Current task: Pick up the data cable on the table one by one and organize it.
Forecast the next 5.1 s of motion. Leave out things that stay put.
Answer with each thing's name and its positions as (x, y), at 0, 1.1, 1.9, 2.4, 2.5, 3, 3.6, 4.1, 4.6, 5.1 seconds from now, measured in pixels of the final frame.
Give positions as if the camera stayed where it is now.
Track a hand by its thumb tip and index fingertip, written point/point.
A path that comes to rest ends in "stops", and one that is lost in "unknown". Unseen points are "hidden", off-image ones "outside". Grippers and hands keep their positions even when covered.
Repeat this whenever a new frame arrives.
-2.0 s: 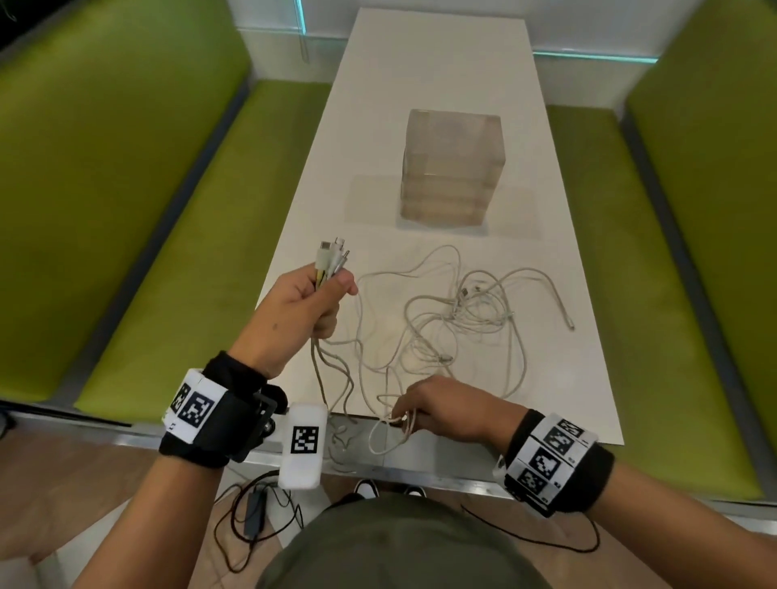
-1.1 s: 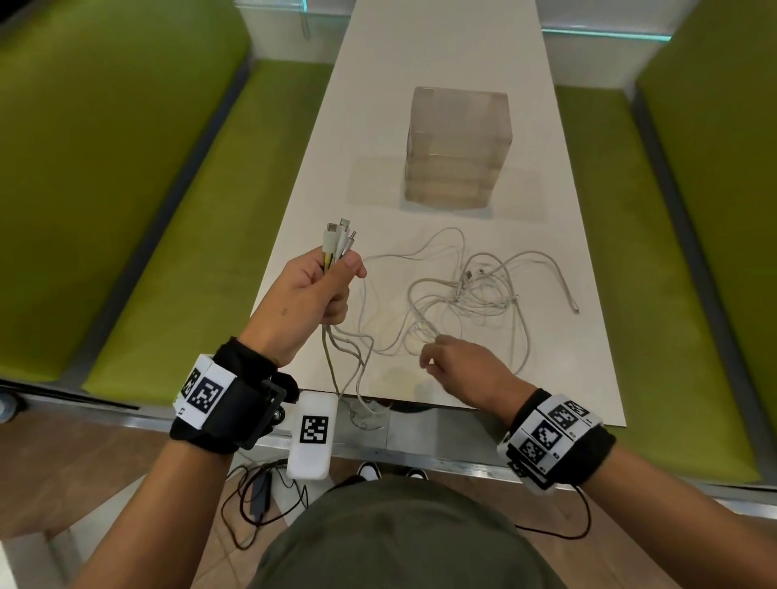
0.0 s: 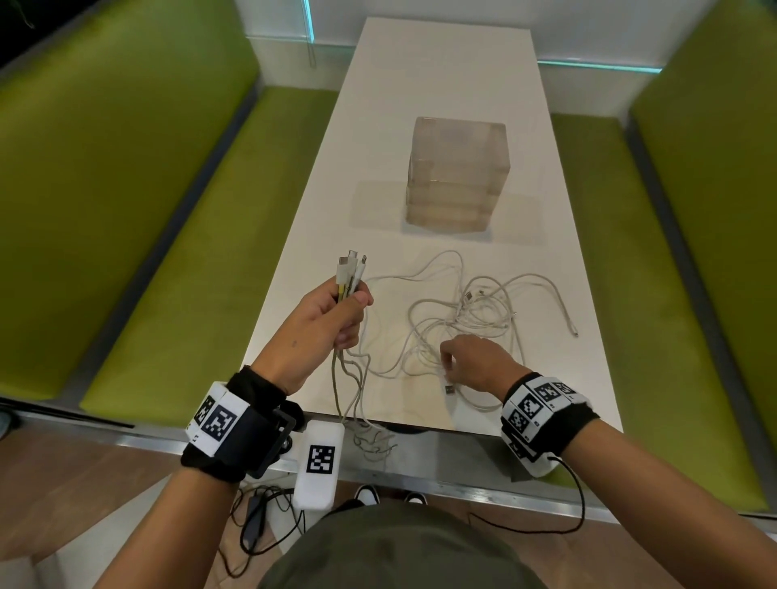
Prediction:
bundle of white data cables: (344, 318) (378, 322) (371, 297) (337, 276) (314, 266) (327, 287) (351, 287) (305, 305) (318, 317) (336, 325)
white USB data cable: (446, 367) (429, 308) (400, 298) (387, 281) (377, 276) (376, 279) (393, 262) (365, 295) (377, 383) (371, 376)
thick white data cable: (478, 310) (471, 364) (452, 360) (443, 331) (439, 330) (420, 307) (430, 310) (442, 303) stops
left hand: (364, 295)/(366, 306) (393, 293)/(411, 304) (372, 264)/(395, 270) (328, 232)/(345, 237) (302, 217)/(317, 225) (352, 241)/(357, 258) (366, 263)/(364, 270) (326, 284)/(323, 296) (344, 283)/(346, 306) (354, 289)/(355, 316)
right hand: (448, 374)/(449, 367) (445, 304)/(437, 297) (409, 325)/(412, 276) (399, 305)/(410, 294) (409, 291)/(417, 283) (404, 262)/(409, 270) (413, 279)/(418, 282) (416, 291)/(428, 224) (393, 407)/(389, 408) (371, 414)/(364, 344)

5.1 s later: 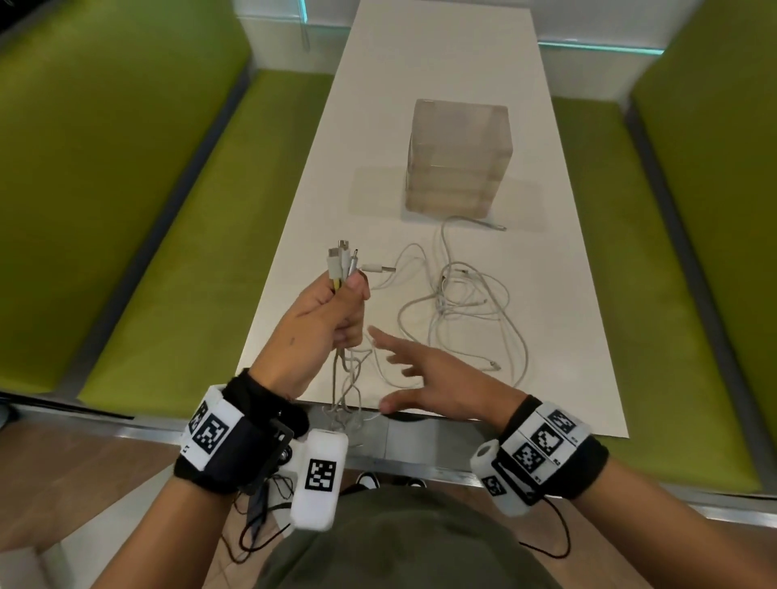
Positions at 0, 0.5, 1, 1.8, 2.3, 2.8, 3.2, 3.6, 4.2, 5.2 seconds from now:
bundle of white data cables: (340, 313) (358, 331) (368, 326) (361, 323) (348, 315) (388, 297) (379, 289) (358, 273) (374, 287) (336, 282)
thin white data cable: (413, 249) (406, 263) (400, 302) (418, 282) (460, 324) (420, 287) (417, 298) (404, 271) (408, 286) (385, 313)
thick white data cable: (465, 301) (465, 301) (465, 301) (465, 301) (465, 301) (443, 311) (436, 309) (421, 300) (429, 286) (448, 287)
left hand: (359, 277)/(360, 304) (366, 292)/(383, 314) (371, 291)/(398, 310) (368, 287)/(393, 299) (363, 274)/(369, 295) (402, 247)/(418, 249) (382, 245)/(396, 258) (358, 225)/(373, 242) (412, 241)/(412, 255) (364, 244)/(371, 267)
right hand: (375, 403)/(367, 333) (381, 325)/(377, 289) (395, 276)/(388, 275) (431, 298)/(433, 283) (505, 338)/(488, 336) (417, 252)/(414, 242) (410, 262)/(413, 243) (421, 273)/(422, 275) (411, 245)/(410, 253) (416, 244)/(401, 199)

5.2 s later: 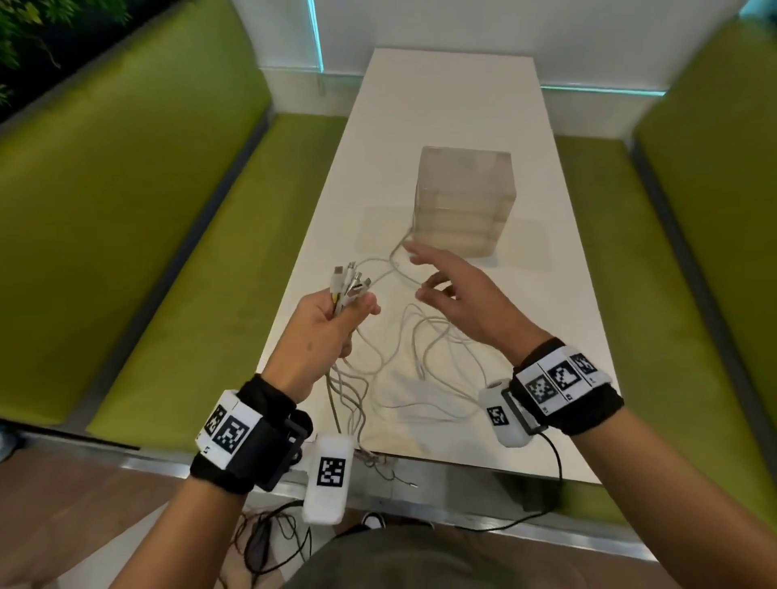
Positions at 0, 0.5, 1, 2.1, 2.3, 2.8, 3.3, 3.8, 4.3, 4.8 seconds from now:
bundle of white data cables: (340, 330) (311, 338) (341, 363) (332, 398) (331, 385) (369, 345) (383, 339) (321, 312) (299, 319) (355, 331)
thin white data cable: (388, 358) (423, 424) (389, 439) hidden hidden hidden hidden hidden hidden hidden
thick white data cable: (435, 340) (435, 340) (435, 340) (428, 341) (428, 345) (444, 357) (429, 352) (405, 327) (384, 290) (391, 301)
thin white data cable: hidden (482, 303) (482, 303) (482, 303) (482, 303) (482, 303) (482, 303) (482, 303) (445, 353) (424, 361)
left hand: (368, 293)/(374, 315) (333, 290)/(336, 319) (367, 318)/(366, 343) (353, 354)/(353, 375) (350, 346)/(345, 364) (372, 302)/(392, 310) (386, 299)/(403, 298) (311, 256)/(323, 268) (285, 260)/(302, 274) (375, 283)/(381, 294)
right hand: (419, 290)/(405, 247) (428, 402)/(425, 407) (416, 471)/(402, 403) (418, 363)/(423, 356) (446, 343)/(437, 341) (436, 306)/(425, 309) (392, 286)/(403, 272) (435, 335)/(431, 342) (441, 295)/(437, 305) (391, 298)/(387, 300)

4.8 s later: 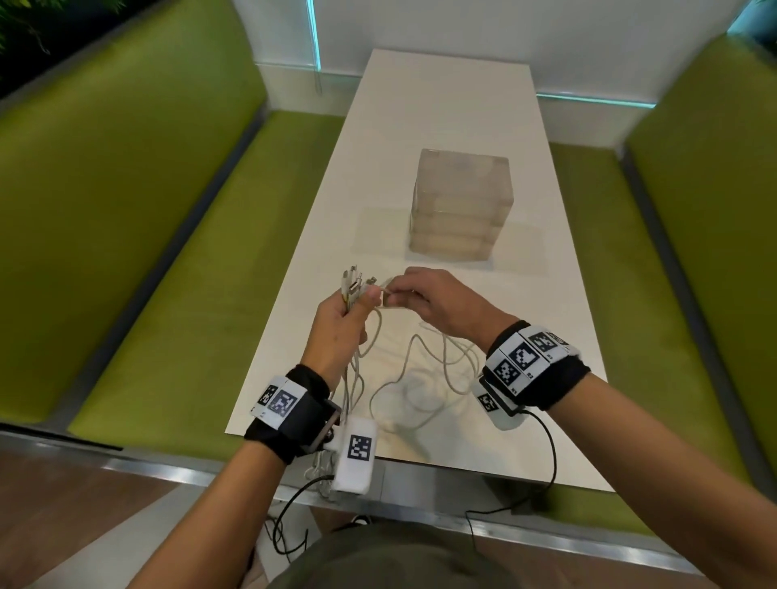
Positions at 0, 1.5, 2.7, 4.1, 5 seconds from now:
bundle of white data cables: (353, 333) (317, 323) (236, 322) (335, 380) (316, 358)
thick white data cable: (395, 304) (362, 284) (337, 289) (421, 387) (415, 416)
thin white data cable: (425, 364) (430, 317) (424, 304) (443, 327) (443, 327)
left hand: (375, 285)/(381, 296) (324, 266)/(328, 275) (220, 260)/(233, 271) (365, 359)/(376, 347) (345, 312)/(357, 320)
right hand: (389, 300)/(385, 303) (404, 301)/(404, 296) (479, 299)/(477, 301) (447, 388)/(453, 357) (484, 411)/(470, 369)

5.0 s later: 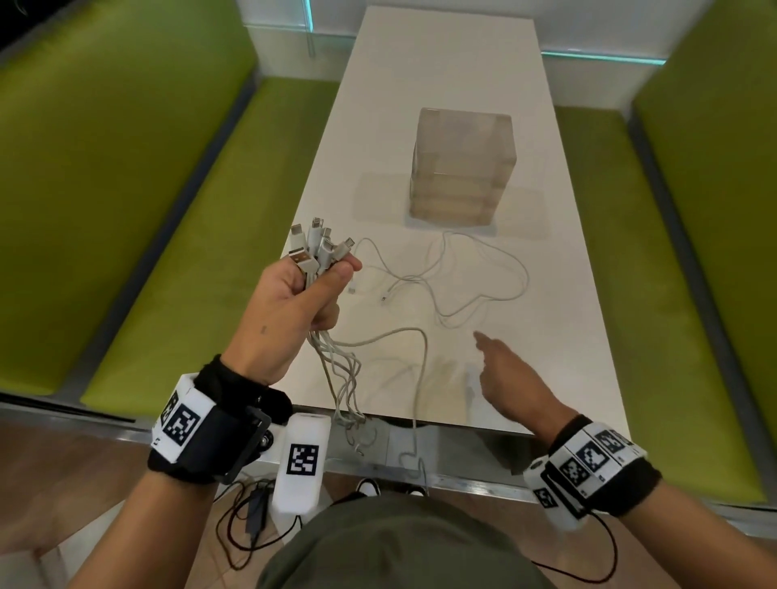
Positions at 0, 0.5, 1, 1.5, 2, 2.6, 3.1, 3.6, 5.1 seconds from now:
bundle of white data cables: (319, 310) (323, 307) (313, 323) (330, 325) (352, 316) (318, 312) (358, 336) (298, 314) (301, 328)
thick white data cable: (419, 358) (380, 388) hidden hidden hidden hidden hidden hidden hidden
thin white data cable: (449, 279) (449, 279) (417, 269) (400, 278) (398, 299) (393, 335) (409, 325) (383, 367) (393, 411)
left hand: (346, 265)/(359, 271) (345, 264)/(356, 277) (321, 277)/(312, 303) (331, 276)/(349, 296) (349, 267)/(372, 273) (322, 260)/(333, 272) (372, 286)/(386, 297) (298, 260)/(307, 271) (309, 279)/(314, 286)
right hand: (485, 370)/(472, 331) (408, 372)/(379, 377) (427, 296)/(413, 286) (410, 266)/(406, 267) (361, 317)/(371, 324) (413, 333)/(405, 338) (388, 288)/(401, 284) (421, 358)/(402, 367) (428, 438)/(414, 437)

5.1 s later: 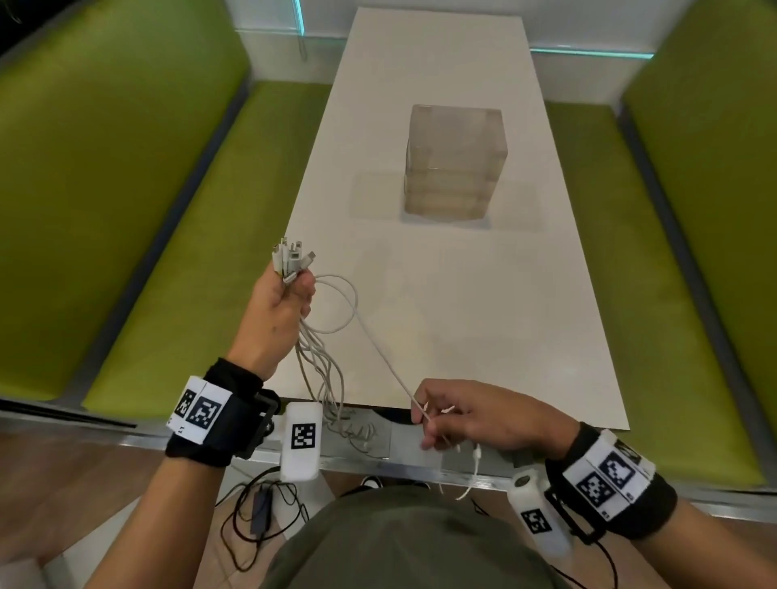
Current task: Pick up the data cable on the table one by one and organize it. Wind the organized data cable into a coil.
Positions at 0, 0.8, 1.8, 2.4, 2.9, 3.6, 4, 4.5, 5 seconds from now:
bundle of white data cables: (301, 318) (345, 330) (422, 301) (433, 310) (449, 292) (425, 320) (434, 297) (428, 276) (423, 274)
thin white data cable: (391, 370) (409, 393) hidden hidden hidden hidden hidden hidden hidden
left hand: (307, 270)/(313, 277) (353, 287)/(364, 298) (439, 249)/(448, 262) (455, 292)/(453, 249) (454, 291)/(468, 306) (445, 319)/(423, 343) (449, 315)/(441, 327) (438, 293)/(443, 294) (417, 251)/(441, 246)
right hand: (428, 422)/(415, 422) (432, 400)/(425, 397) (404, 331)/(401, 298) (425, 264)/(424, 252) (445, 219)/(448, 222) (450, 324)/(449, 326) (469, 284)/(473, 303) (474, 261)/(473, 287) (429, 306)/(422, 320)

